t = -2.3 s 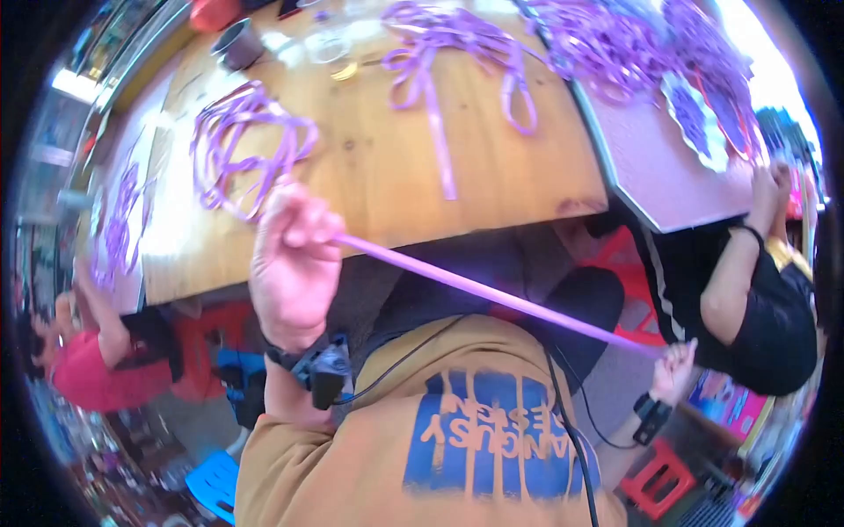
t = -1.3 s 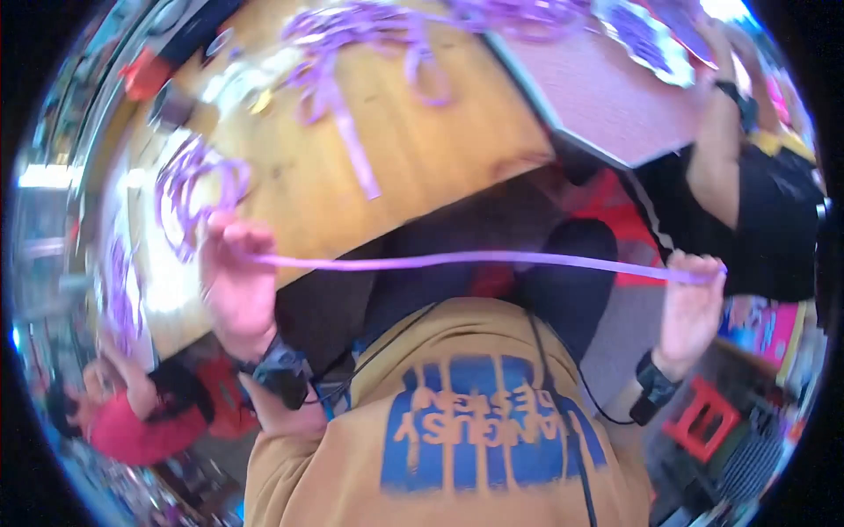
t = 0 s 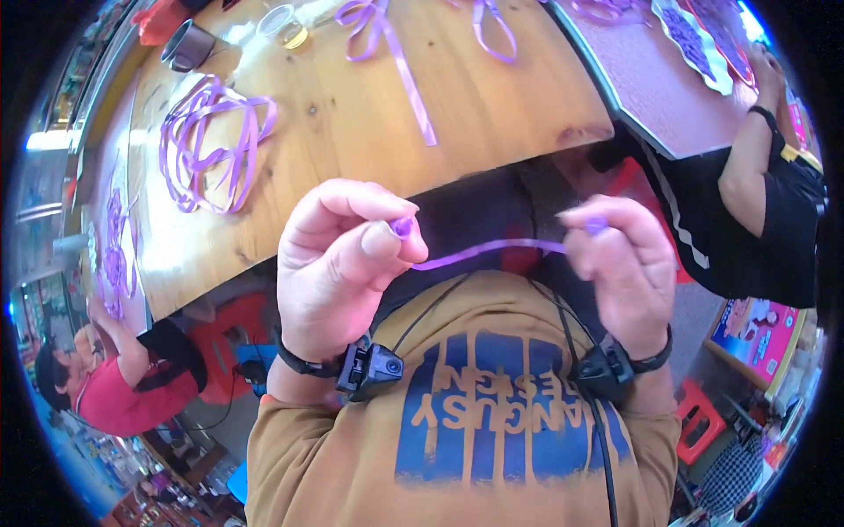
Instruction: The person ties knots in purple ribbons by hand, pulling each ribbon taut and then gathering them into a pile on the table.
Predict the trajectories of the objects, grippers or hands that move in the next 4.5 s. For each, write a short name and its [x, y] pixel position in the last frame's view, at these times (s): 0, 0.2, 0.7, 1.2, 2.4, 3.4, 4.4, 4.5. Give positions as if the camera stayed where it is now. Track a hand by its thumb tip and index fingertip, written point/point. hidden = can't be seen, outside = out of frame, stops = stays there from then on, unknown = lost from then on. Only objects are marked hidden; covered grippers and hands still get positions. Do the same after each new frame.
purple ribbon with clasp: [494, 245] [490, 247] [512, 251] [509, 260] [510, 263] [502, 275] [493, 282] [491, 285]
left hand: [375, 236]/[390, 209] [443, 256]/[440, 231] [481, 277]/[482, 259] [482, 281]/[480, 250] [478, 273]/[494, 246] [479, 285]/[501, 255] [481, 290]/[487, 264] [478, 291]/[488, 267]
right hand: [604, 230]/[572, 213] [543, 248]/[515, 225] [518, 265]/[508, 245] [499, 264]/[504, 254] [515, 283]/[505, 251] [511, 291]/[509, 269] [502, 295]/[505, 286] [501, 300]/[504, 289]

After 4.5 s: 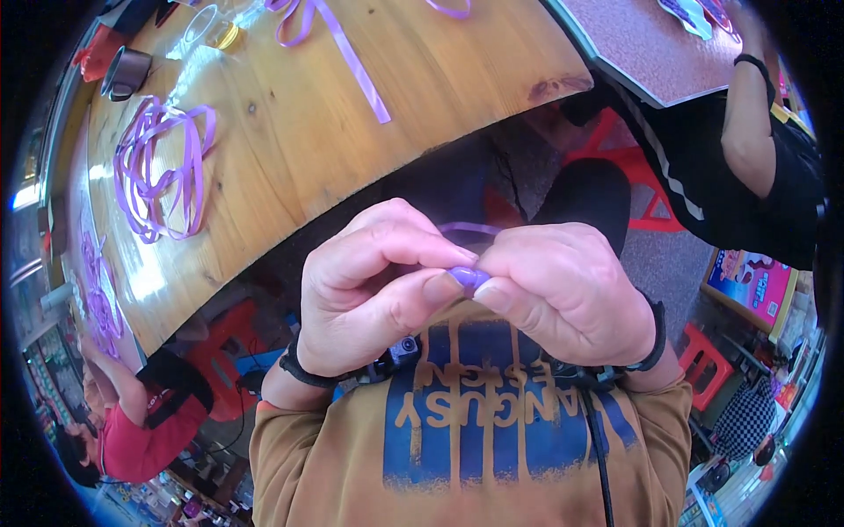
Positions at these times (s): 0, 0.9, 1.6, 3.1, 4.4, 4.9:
purple ribbon with clasp: [468, 277] [463, 267] [469, 277] [453, 250] [466, 272] [463, 286]
left hand: [454, 284]/[461, 256] [447, 276]/[454, 248] [460, 287]/[464, 259] [463, 309]/[475, 286] [463, 288]/[477, 271] [444, 306]/[444, 266]
right hand: [482, 295]/[484, 279] [481, 283]/[484, 279] [478, 296]/[507, 296] [491, 310]/[514, 314] [487, 298]/[493, 306] [510, 284]/[495, 298]

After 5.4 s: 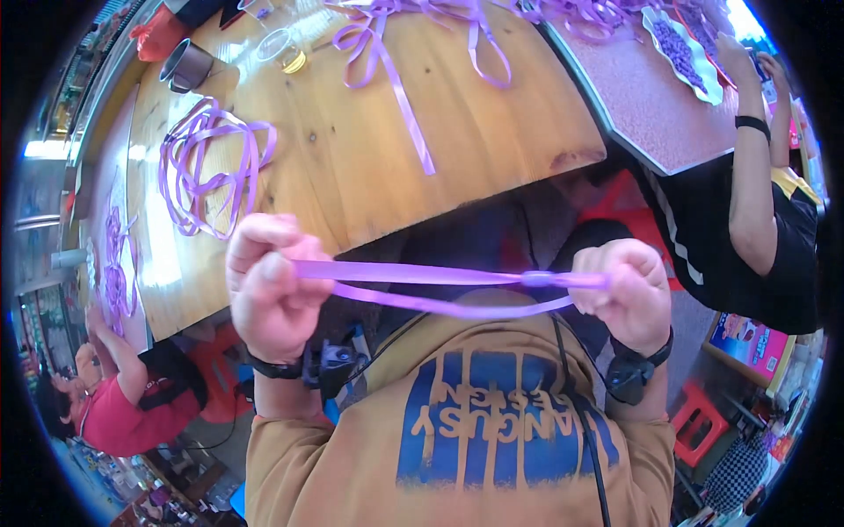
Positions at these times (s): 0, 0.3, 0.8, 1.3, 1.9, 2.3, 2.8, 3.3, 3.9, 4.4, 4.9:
purple ribbon with clasp: [448, 278] [460, 263] [441, 284] [248, 184] [244, 178] hidden hidden hidden hidden hidden hidden
purple ribbon with clasp: hidden hidden hidden hidden hidden hidden [380, 37] [401, 49] [402, 59] [400, 134] [303, 197]
left hand: [273, 263]/[284, 236] [237, 259]/[236, 234] [204, 270]/[195, 228] [90, 170]/[100, 147] [235, 179]/[231, 167] [333, 166]/[324, 142] [378, 97]/[369, 74] [393, 118]/[385, 117] [364, 130]/[366, 133] [393, 226]/[397, 224] [225, 424]/[227, 412]
right hand: [618, 266]/[613, 300] [691, 229]/[682, 275] [684, 261]/[663, 298] [469, 251]/[425, 167] [650, 246]/[642, 249] [623, 255]/[618, 252] [616, 257]/[605, 250] [611, 266]/[597, 261] [652, 265]/[645, 262] [511, 237]/[487, 168] [429, 95]/[413, 56]

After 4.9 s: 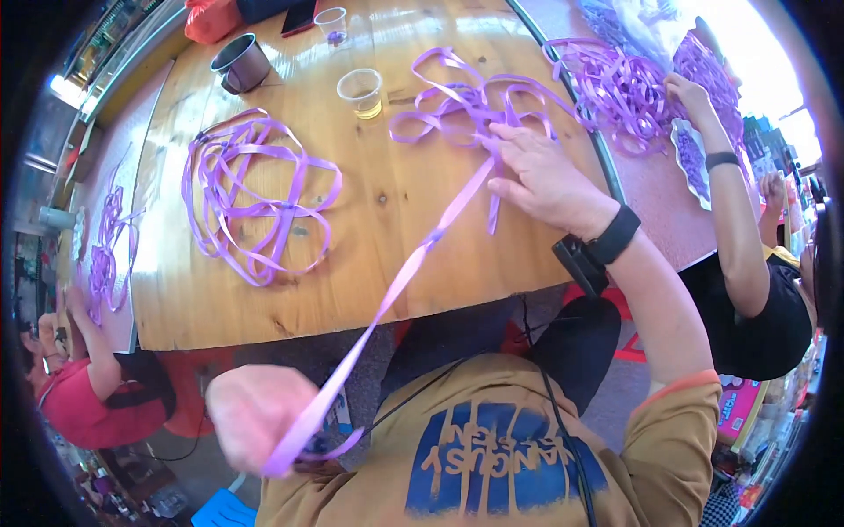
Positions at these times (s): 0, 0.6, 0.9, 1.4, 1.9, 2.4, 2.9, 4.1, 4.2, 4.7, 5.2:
purple ribbon with clasp: [409, 270] [293, 394] [435, 384] [525, 339] [596, 366] [605, 371] [616, 383] [591, 379] [588, 378] [585, 362] [595, 383]
left hand: [268, 472]/[268, 459] [178, 518]/[177, 512] [420, 404]/[438, 395] [349, 94]/[340, 78] [380, 101]/[367, 100] [569, 337]/[567, 312] [553, 373]/[553, 376] [563, 384]/[570, 368] [558, 389]/[556, 376] [562, 359]/[561, 354] [562, 386]/[564, 380]
right hand: [499, 182]/[491, 140] [509, 174]/[507, 133] [468, 368]/[419, 319] [546, 360]/[535, 366] [619, 368]/[603, 370] [616, 382]/[603, 384] [648, 381]/[637, 389] [580, 387]/[588, 378] [584, 380]/[589, 373] [575, 369]/[586, 362] [584, 385]/[594, 374]

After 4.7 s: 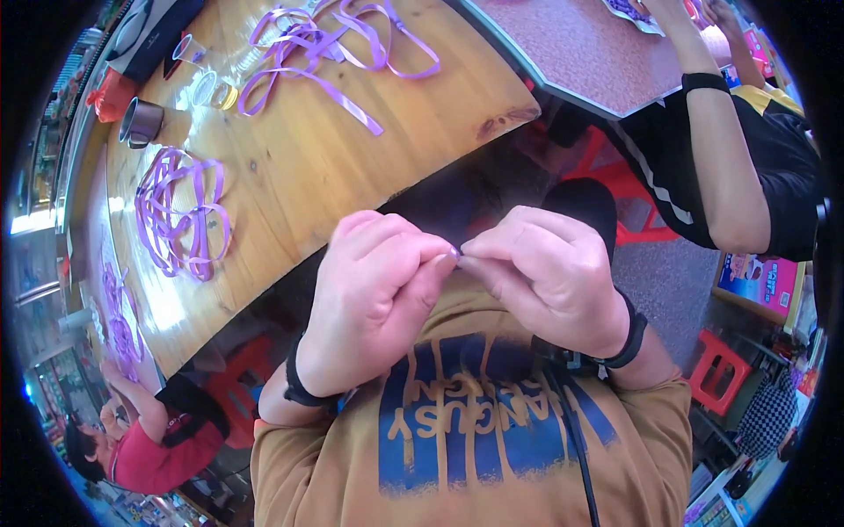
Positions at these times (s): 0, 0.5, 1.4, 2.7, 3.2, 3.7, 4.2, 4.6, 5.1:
purple ribbon with clasp: [459, 253] [468, 281] [464, 269] [462, 264] [444, 272] [464, 285] [459, 291] [534, 284] [534, 263]
left hand: [443, 257]/[439, 251] [455, 293]/[455, 285] [458, 268]/[461, 249] [450, 265]/[445, 253] [435, 280]/[432, 268] [426, 288]/[427, 263] [439, 290]/[447, 280] [509, 300]/[524, 291] [418, 285]/[418, 279]
right hand: [476, 266]/[476, 252] [481, 286]/[475, 268] [491, 259]/[486, 254] [481, 264]/[480, 254] [462, 274]/[465, 267] [486, 289]/[486, 284] [476, 295]/[479, 294] [577, 211]/[561, 210] [742, 197]/[738, 199]

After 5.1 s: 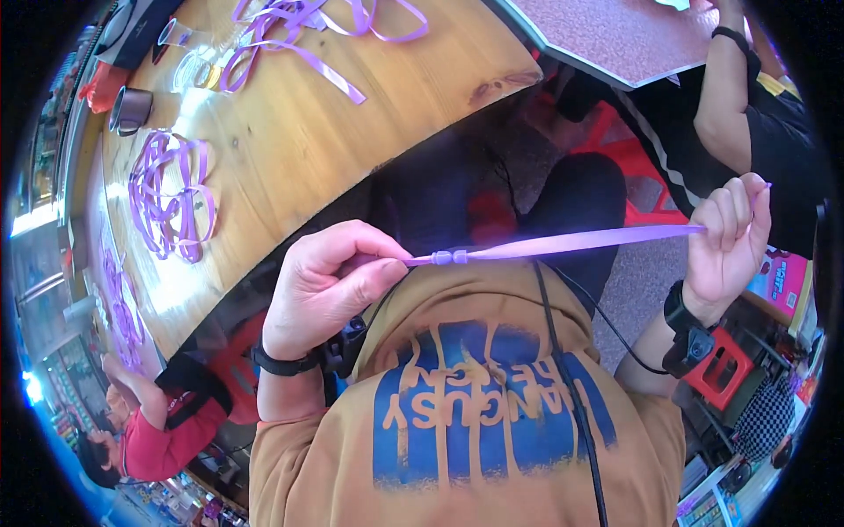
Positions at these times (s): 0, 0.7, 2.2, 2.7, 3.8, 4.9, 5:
purple ribbon with clasp: [527, 246] [515, 245] [482, 254] [476, 264] [497, 280] [520, 275] [519, 275]
left hand: [398, 268]/[399, 261] [314, 248]/[315, 246] [463, 272]/[469, 233] [452, 292]/[442, 286] [486, 276]/[486, 268] [496, 274]/[510, 257] [496, 274]/[510, 257]
right hand: [765, 190]/[761, 192] [753, 239]/[748, 253] [497, 264]/[505, 253] [500, 260]/[499, 247] [509, 283]/[507, 268] [535, 267]/[536, 268] [534, 268]/[535, 269]

